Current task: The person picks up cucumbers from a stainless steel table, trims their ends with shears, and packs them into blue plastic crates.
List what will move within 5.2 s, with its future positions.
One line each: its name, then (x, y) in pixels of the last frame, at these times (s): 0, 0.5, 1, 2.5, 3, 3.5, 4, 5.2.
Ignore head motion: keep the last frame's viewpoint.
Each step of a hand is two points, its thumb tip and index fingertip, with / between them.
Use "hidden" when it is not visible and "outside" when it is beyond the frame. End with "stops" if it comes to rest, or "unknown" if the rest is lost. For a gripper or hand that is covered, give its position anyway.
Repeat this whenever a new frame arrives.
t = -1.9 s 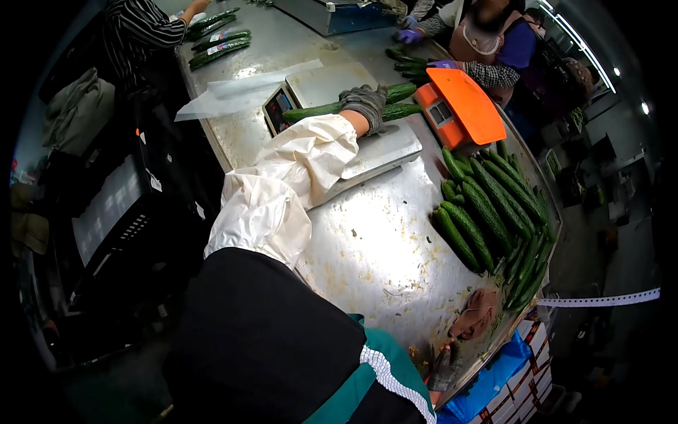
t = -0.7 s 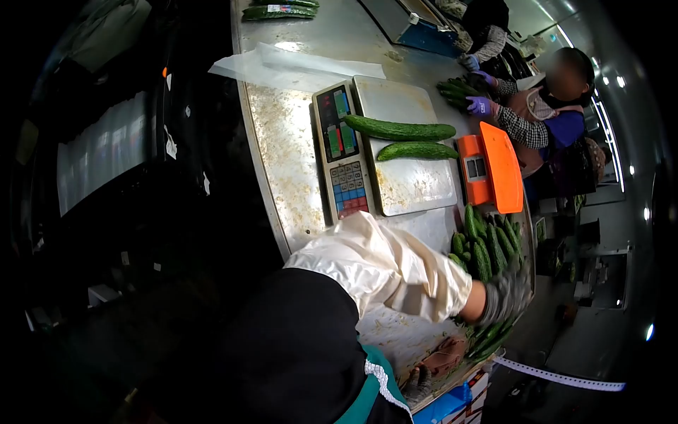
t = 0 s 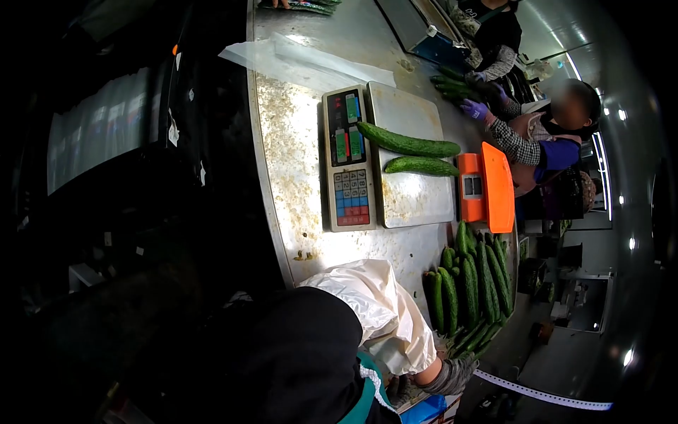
long thick cucumber: (407, 144) (406, 143) (417, 131) (388, 332) (395, 331) (402, 318) (435, 309) (495, 269)
short slender cucumber: (422, 166) (413, 154) (406, 137) (369, 337) (378, 341) (398, 343) (399, 343) (404, 346)
left hand: (446, 396)/(457, 386) (451, 202)/(464, 184) (420, 167)/(445, 135) (387, 350)/(409, 339) (405, 340)/(413, 334) (416, 333)/(418, 318) (454, 313)/(446, 315) (519, 263)/(516, 269)
right hand: (399, 369)/(402, 366) (385, 379)/(390, 376) (380, 383)/(384, 381) (401, 358)/(389, 354) (412, 360)/(401, 358) (430, 371)/(420, 367) (412, 365)/(418, 360) (389, 369)/(392, 363)

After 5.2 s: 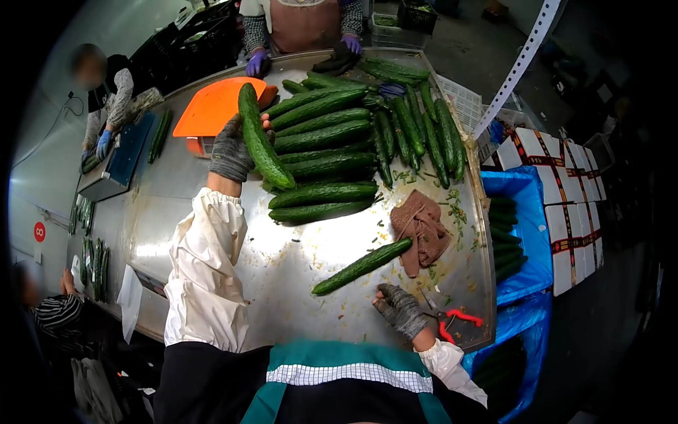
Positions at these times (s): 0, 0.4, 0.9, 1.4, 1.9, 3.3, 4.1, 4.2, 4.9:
long thick cucumber: (258, 143) (265, 144) (267, 185) (301, 219) (284, 133) (229, 74) stops
short slender cucumber: (362, 266) (362, 266) (362, 266) (362, 266) (362, 266) (361, 267) (362, 267) (361, 273) (344, 230)
left hand: (239, 114)/(257, 109) (252, 131)/(262, 118) (261, 183)/(272, 167) (299, 235)/(300, 202) (278, 114)/(283, 107) (347, 296)/(353, 265) (346, 284)/(348, 266) (346, 288)/(349, 275) (327, 245)/(331, 228)
right hand: (374, 303)/(380, 288) (372, 303)/(377, 287) (365, 307)/(370, 292) (362, 312)/(367, 297) (367, 310)/(371, 296) (371, 325)/(377, 310) (400, 369)/(408, 358) (404, 369)/(411, 358) (440, 384)/(447, 373)

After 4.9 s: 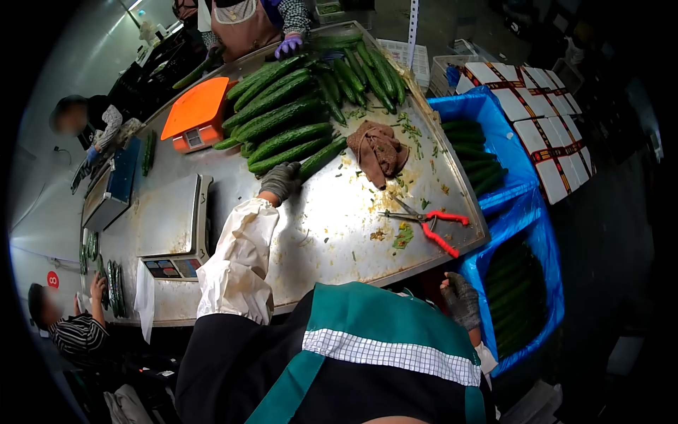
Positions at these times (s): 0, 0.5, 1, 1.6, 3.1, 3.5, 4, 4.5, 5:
left hand: (299, 179)/(300, 166) (313, 183)/(304, 160) (339, 195)/(332, 171) (391, 204)/(398, 182) (430, 253)/(443, 227) (430, 249)/(439, 228) (433, 248)/(435, 231) (304, 189)/(287, 172) (291, 177)/(290, 179)
right hand: (442, 288)/(447, 275) (456, 290)/(459, 279) (486, 293)/(491, 285) (519, 333)/(522, 332) (536, 304)/(537, 307) (539, 300)/(545, 301) (531, 292)/(549, 281) (529, 291)/(546, 285) (528, 294)/(545, 287)

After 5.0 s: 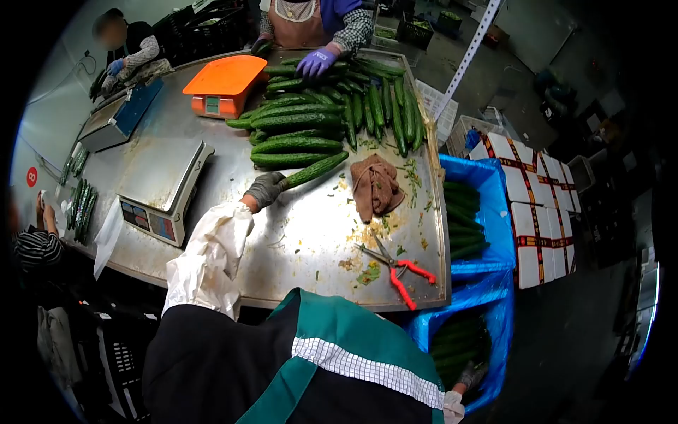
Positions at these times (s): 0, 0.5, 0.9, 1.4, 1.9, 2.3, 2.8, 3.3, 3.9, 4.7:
short slender cucumber: (307, 173) (349, 105) (362, 114) (366, 110) (357, 120) stops
pair of cucumbers: hidden hidden hidden hidden (478, 390) (490, 337) (426, 268) (406, 255) (392, 252) (374, 255)
left hand: (288, 181)/(286, 181) (331, 116)/(340, 127) (357, 121)/(364, 131) (364, 124)/(369, 132) (370, 131)/(357, 128) (374, 147)/(367, 138) (381, 240)/(392, 235) (342, 225)/(347, 230) (328, 212)/(336, 206) (378, 273)/(391, 223)
right hand: (470, 363)/(488, 362) (476, 373)/(489, 380) (469, 372)/(486, 378) (474, 355)/(492, 359) (480, 352)/(499, 354) (527, 338)/(546, 325) (489, 256)/(494, 228) (468, 244)/(469, 225) (453, 244)/(451, 241) (431, 230)/(433, 226)

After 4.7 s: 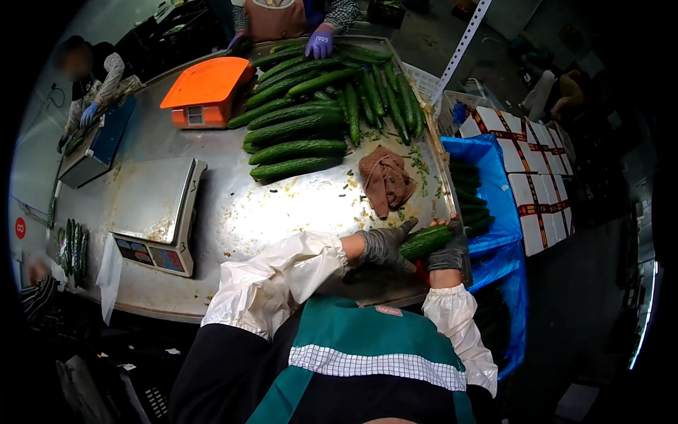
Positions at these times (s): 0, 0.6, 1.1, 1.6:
pair of cucumbers: (400, 252) (370, 235) (337, 221) (334, 227)
left hand: (411, 272)/(414, 218) (372, 256)/(382, 234) (341, 236)/(347, 231) (338, 246)/(343, 238)
right hand: (452, 219)/(452, 215) (432, 243)/(442, 226) (420, 288)/(438, 265) (424, 280)/(429, 258)

